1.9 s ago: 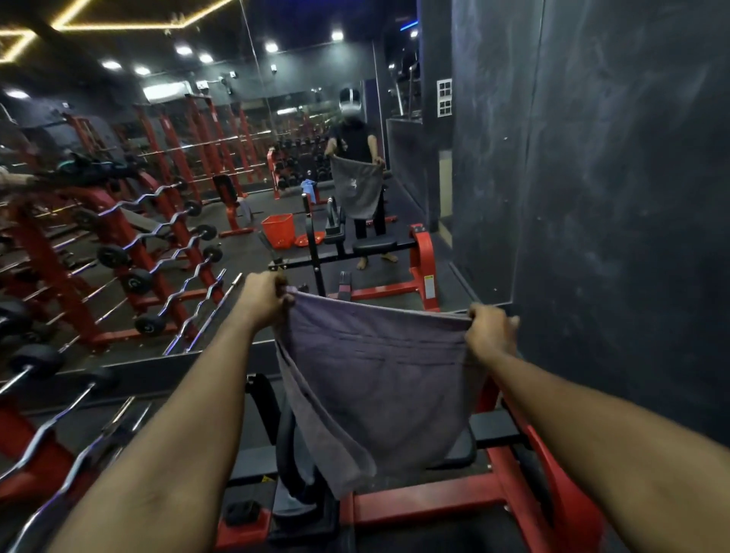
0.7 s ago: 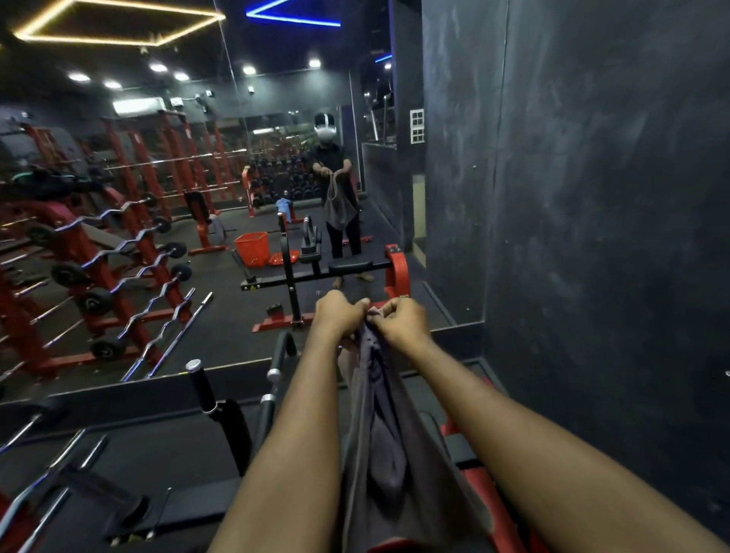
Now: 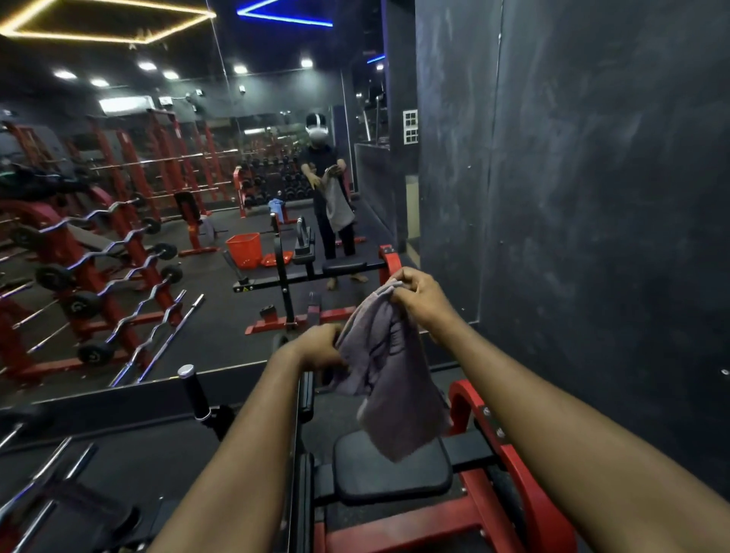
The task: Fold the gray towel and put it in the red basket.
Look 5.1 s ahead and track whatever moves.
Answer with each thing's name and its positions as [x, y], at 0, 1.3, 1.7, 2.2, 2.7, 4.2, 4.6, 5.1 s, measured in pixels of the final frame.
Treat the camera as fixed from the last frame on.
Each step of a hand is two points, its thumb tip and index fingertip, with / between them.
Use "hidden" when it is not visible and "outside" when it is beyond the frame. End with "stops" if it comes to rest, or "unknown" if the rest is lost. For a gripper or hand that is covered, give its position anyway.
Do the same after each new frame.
gray towel: [390, 371] [398, 437] [401, 463] [401, 463] [396, 394] [412, 427] [468, 396] outside
left hand: [347, 370]/[352, 344] [367, 449]/[372, 447] [375, 436]/[374, 438] [373, 445]/[373, 440] [367, 387]/[365, 385] [391, 413]/[384, 409] [437, 373]/[440, 362] [633, 487]/[639, 486]
right hand: [393, 295]/[388, 292] [440, 444]/[438, 444] [425, 440]/[427, 440] [423, 450]/[425, 442] [419, 387]/[425, 382] [430, 426]/[430, 422] [496, 397]/[500, 385] outside

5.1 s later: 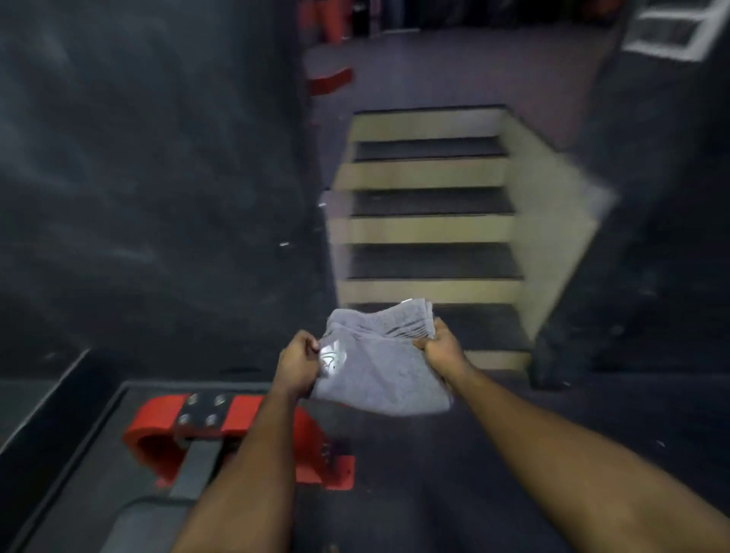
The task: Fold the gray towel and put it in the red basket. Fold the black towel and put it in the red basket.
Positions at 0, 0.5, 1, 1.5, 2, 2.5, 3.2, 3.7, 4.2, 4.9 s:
gray towel: [380, 361] [716, 411] outside hidden hidden hidden hidden hidden hidden hidden
left hand: [318, 358]/[320, 354] [635, 382]/[637, 381] outside unknown
right hand: [416, 343]/[415, 325] outside outside unknown

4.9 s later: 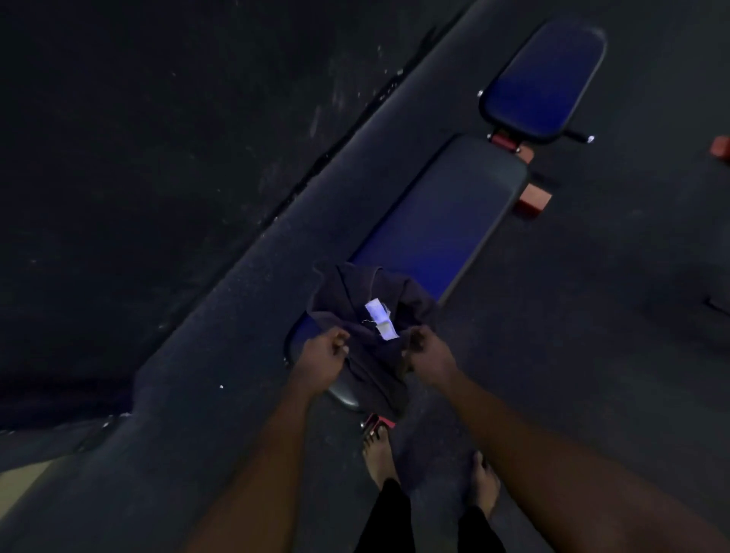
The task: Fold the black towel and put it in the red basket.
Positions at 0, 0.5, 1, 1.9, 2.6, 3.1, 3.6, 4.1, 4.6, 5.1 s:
black towel with white tag: [371, 328] [372, 327] [424, 277] [594, 209] [689, 218] [723, 254] [656, 220] [693, 207] outside [704, 215]
left hand: [343, 351]/[348, 342] [347, 320]/[365, 290] [433, 234]/[442, 229] outside unknown
right hand: [402, 358]/[403, 341] [393, 320]/[397, 318] [586, 166]/[526, 173] outside unknown

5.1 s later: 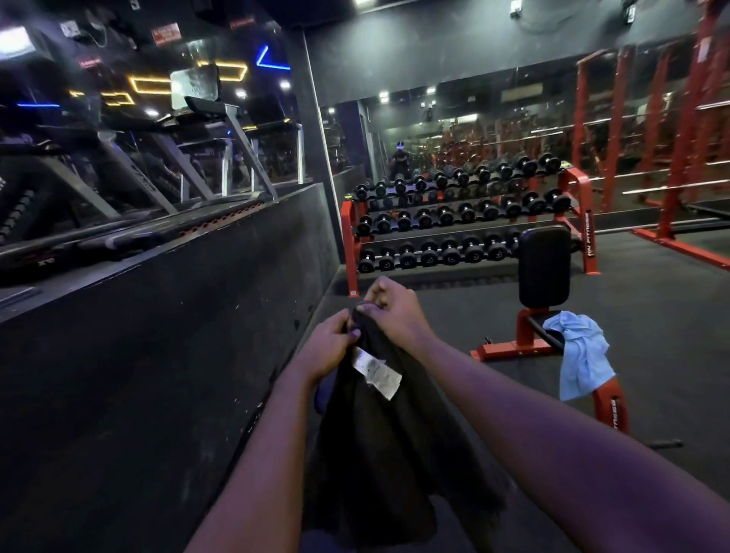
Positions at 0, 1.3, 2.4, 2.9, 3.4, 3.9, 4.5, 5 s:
black towel with white tag: [388, 439] [370, 411] [399, 441] [363, 446] [360, 444] [394, 448] [340, 434] [335, 436]
left hand: [358, 336]/[359, 336] [267, 309]/[274, 297] [317, 342]/[316, 345] [320, 326]/[317, 333] [326, 333]/[327, 347] [346, 343]/[342, 347] [249, 301]/[252, 303] [230, 353]/[235, 353]
right hand: [362, 307]/[370, 304] [414, 369]/[408, 367] [387, 355]/[374, 362] [354, 359]/[356, 357] [336, 343]/[345, 341] [353, 338]/[358, 342] [399, 451]/[400, 427] [443, 364]/[445, 360]

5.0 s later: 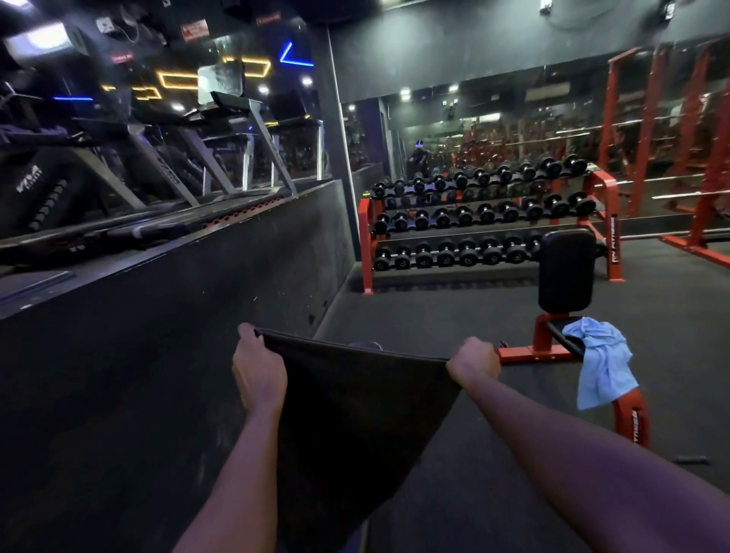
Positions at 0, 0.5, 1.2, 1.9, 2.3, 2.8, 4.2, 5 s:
black towel with white tag: [354, 428] [379, 429] [367, 414] [365, 444] [365, 409] [304, 445] outside outside
left hand: [255, 340]/[259, 341] [278, 335]/[282, 335] [248, 335]/[234, 335] [323, 343]/[345, 337] [307, 380]/[321, 362] [250, 364]/[259, 357] outside outside
right hand: [462, 363]/[464, 359] [481, 347]/[477, 349] [449, 306]/[461, 300] [344, 334]/[355, 328] [354, 320]/[353, 318] [356, 356]/[347, 352] outside outside

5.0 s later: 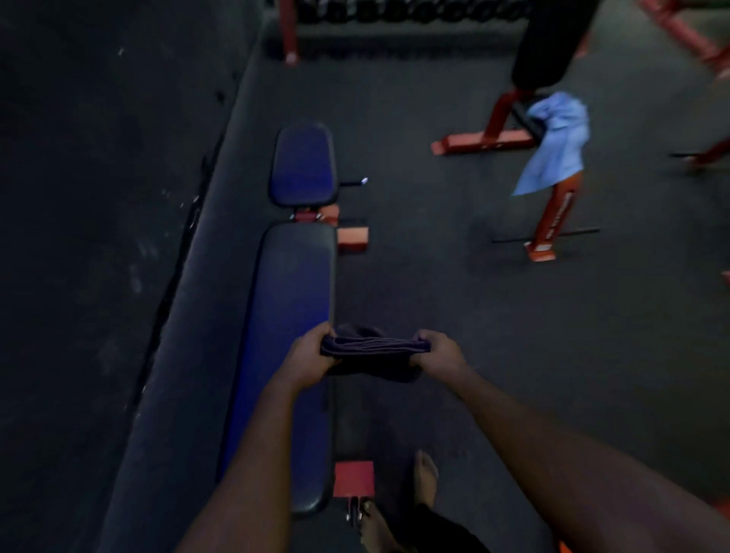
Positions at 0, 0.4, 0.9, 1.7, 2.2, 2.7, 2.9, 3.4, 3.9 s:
black towel with white tag: [374, 351] [543, 355] outside outside outside outside outside outside outside
left hand: [338, 361]/[332, 352] [544, 329]/[570, 304] [643, 344]/[643, 306] outside outside outside outside outside outside
right hand: [415, 365]/[416, 358] [552, 370]/[555, 306] outside outside outside outside outside outside outside

